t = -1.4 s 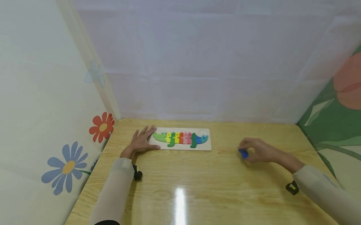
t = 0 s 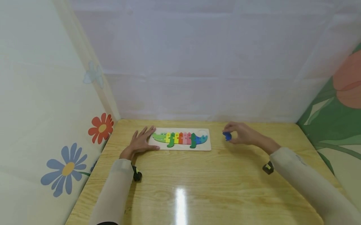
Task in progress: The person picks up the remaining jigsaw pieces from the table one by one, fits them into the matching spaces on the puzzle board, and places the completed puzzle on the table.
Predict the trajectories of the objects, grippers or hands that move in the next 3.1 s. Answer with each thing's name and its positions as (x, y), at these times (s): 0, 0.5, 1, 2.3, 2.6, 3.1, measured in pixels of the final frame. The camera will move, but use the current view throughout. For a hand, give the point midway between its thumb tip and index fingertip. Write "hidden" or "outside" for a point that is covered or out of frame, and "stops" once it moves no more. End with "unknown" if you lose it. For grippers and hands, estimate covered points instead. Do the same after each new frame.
dark blue crocodile tail puzzle piece: (227, 136) (223, 133) (220, 131) (211, 130) (209, 130) (207, 131)
right hand: (220, 137) (216, 135) (213, 133) (203, 131) (202, 131) (199, 132)

